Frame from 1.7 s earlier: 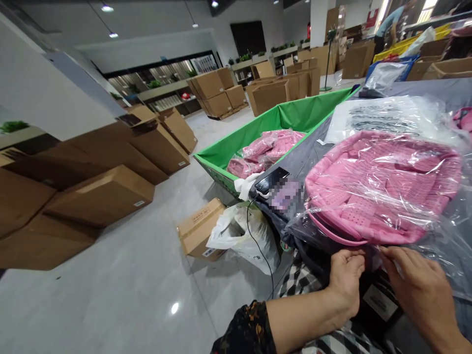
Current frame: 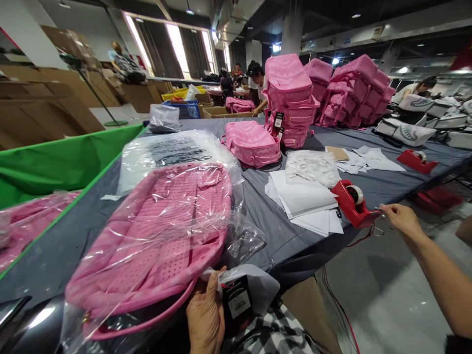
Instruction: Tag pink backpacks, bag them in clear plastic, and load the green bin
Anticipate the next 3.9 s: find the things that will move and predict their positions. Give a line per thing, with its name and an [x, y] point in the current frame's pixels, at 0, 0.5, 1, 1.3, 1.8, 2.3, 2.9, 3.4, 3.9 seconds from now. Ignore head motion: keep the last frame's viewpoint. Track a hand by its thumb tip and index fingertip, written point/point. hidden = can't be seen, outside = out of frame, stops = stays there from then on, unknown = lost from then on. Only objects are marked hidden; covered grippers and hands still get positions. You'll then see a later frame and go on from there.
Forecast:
pink backpack in clear plastic bag: [159, 241] [168, 234] [166, 231] [167, 232] [169, 235] [163, 240] [174, 228] stops
black hang tag with barcode: [237, 298] [237, 303] [225, 308] [226, 309] hidden hidden [249, 303] [251, 298] [256, 289]
white tissue paper sheet: [258, 285] [260, 285] [248, 299] [249, 298] [218, 279] [217, 282] [258, 283] [260, 275] [267, 294]
left hand: [217, 269]/[218, 270] [224, 267]/[223, 269] [213, 271]/[220, 260] [203, 275]/[218, 259] [214, 270]/[218, 267] [215, 278]/[215, 270] [249, 308]/[255, 296] [258, 323]/[261, 314] [267, 311]/[266, 333]
right hand: [376, 201]/[382, 214] [285, 242]/[293, 253] [207, 266]/[223, 261] [217, 262]/[227, 261] [212, 269]/[219, 266] [209, 271]/[224, 273] [258, 286]/[270, 284] [264, 274]/[268, 271] [267, 288]/[273, 288]

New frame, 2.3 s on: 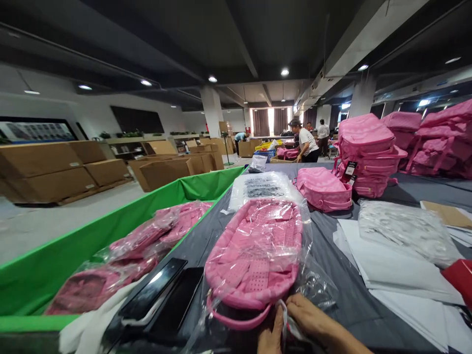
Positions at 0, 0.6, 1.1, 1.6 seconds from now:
pink backpack in clear plastic bag: [256, 254] [263, 247] stops
white tissue paper sheet: [286, 320] [330, 352] [331, 344] outside
left hand: [286, 313]/[283, 305] outside outside outside
right hand: [281, 301]/[292, 313] outside [337, 344]/[339, 345] outside

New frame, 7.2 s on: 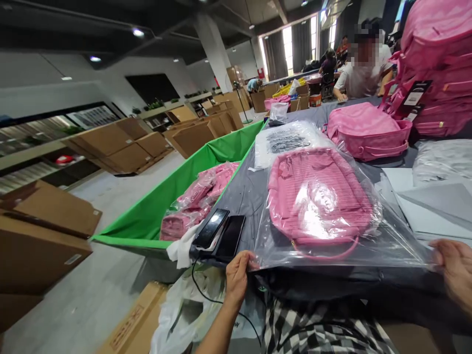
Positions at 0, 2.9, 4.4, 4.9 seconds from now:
pink backpack in clear plastic bag: [319, 199] [314, 201] [323, 199] [307, 202]
left hand: [246, 252]/[255, 260] [304, 230]/[298, 239] [285, 228]/[282, 232] unknown
right hand: [430, 241]/[425, 244] outside unknown

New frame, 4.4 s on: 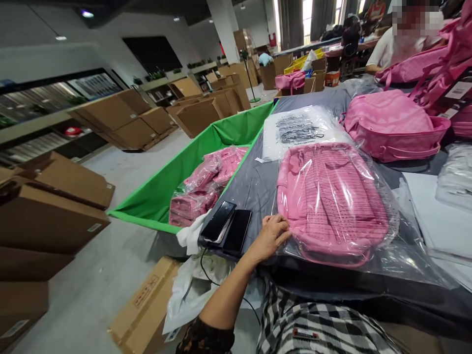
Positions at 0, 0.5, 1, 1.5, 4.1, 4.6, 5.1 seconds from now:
pink backpack in clear plastic bag: [333, 202] [310, 200] [292, 199] [335, 196] [214, 166] stops
pink patterned backpack: [392, 125] [392, 125] [392, 125] [392, 125] hidden hidden [337, 211]

